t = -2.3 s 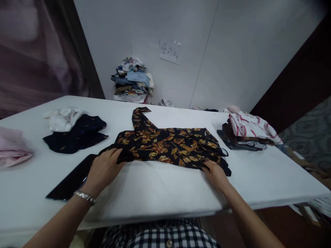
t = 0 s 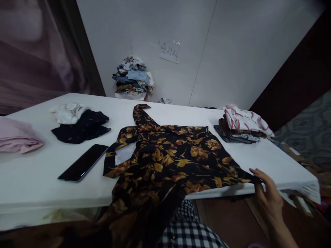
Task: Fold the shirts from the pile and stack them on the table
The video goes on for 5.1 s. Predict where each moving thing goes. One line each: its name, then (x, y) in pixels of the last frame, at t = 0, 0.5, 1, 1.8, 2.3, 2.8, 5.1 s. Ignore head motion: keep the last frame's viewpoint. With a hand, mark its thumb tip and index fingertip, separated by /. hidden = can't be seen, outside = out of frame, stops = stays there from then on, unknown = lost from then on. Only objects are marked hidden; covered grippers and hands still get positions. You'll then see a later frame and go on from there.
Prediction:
black and gold floral shirt: (173, 158) (170, 150) (163, 146) (171, 151) (166, 153) (169, 152) (164, 150)
right hand: (257, 182)/(253, 174) (236, 147)/(232, 143) (218, 140)/(218, 136) (234, 157)/(234, 157) (204, 161)/(200, 156) (197, 163)/(194, 158) (232, 148)/(233, 146)

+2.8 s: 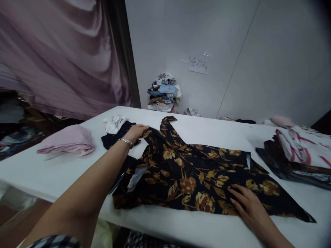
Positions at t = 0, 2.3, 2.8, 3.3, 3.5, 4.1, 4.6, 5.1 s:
black and gold floral shirt: (197, 178) (190, 174) (194, 176) (189, 172) (193, 176) (197, 178) (196, 179) (193, 178)
left hand: (152, 127)/(149, 131) (152, 180)/(153, 172) (149, 179)/(152, 175) unknown
right hand: (232, 200)/(228, 191) (300, 196)/(299, 189) (315, 186)/(309, 179) (288, 194)/(287, 191) (298, 187)/(296, 182) (225, 188)/(221, 178) (179, 199)/(170, 200) (181, 205)/(171, 198)

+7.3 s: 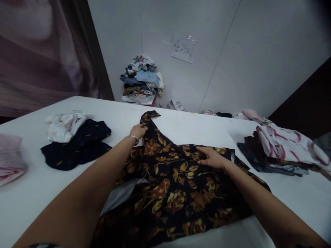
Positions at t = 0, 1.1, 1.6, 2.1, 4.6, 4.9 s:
black and gold floral shirt: (178, 189) (173, 179) (171, 186) (176, 181) (199, 217) (191, 211)
left hand: (149, 129)/(146, 129) (167, 134)/(165, 131) (154, 167)/(160, 152) (168, 121)/(168, 123) (222, 182)/(206, 163) (201, 149)/(188, 153)
right hand: (199, 161)/(195, 148) (188, 121)/(184, 124) (174, 127)/(173, 124) (186, 127)/(185, 119) (221, 188)/(205, 163) (211, 180)/(194, 161)

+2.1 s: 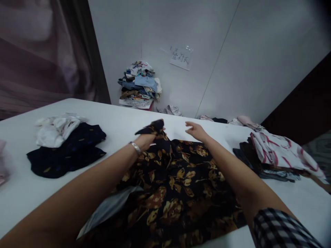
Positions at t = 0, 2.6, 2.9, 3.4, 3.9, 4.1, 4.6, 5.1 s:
black and gold floral shirt: (173, 189) (198, 229) (189, 222) (183, 208) (174, 211) (174, 210) (177, 202) (171, 194)
left hand: (166, 127)/(166, 129) (220, 193)/(204, 172) (199, 156)/(185, 160) (134, 203)/(137, 202) (135, 189)/(138, 189) (144, 178)/(140, 182) (149, 165)/(147, 170) unknown
right hand: (184, 133)/(182, 125) (219, 196)/(203, 171) (209, 189)/(191, 168) (209, 183)/(210, 165) (255, 183)/(256, 181) (257, 170)/(259, 166) (247, 166)/(249, 156) (243, 155)/(243, 153)

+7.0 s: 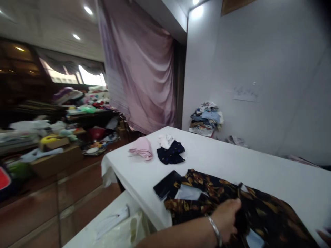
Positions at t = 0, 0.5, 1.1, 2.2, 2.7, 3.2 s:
black and gold floral shirt: (233, 207) (237, 219) (240, 216) (223, 215) (220, 216) (258, 236)
left hand: (240, 199)/(243, 204) (249, 212)/(241, 201) (275, 223)/(273, 222) (223, 228)/(224, 225) (231, 243)/outside (249, 238)/(248, 234)

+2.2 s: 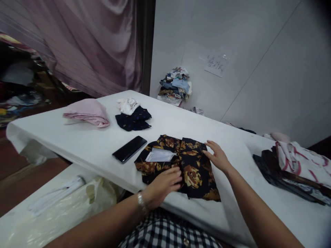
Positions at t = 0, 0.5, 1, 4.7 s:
black and gold floral shirt: (181, 165) (178, 166) (199, 170) (295, 154)
left hand: (181, 173)/(182, 172) (185, 181)/(184, 184) (197, 174)/(196, 172) unknown
right hand: (204, 151)/(203, 144) (186, 149)/(182, 145) (214, 157)/(210, 155) (326, 160)/(318, 160)

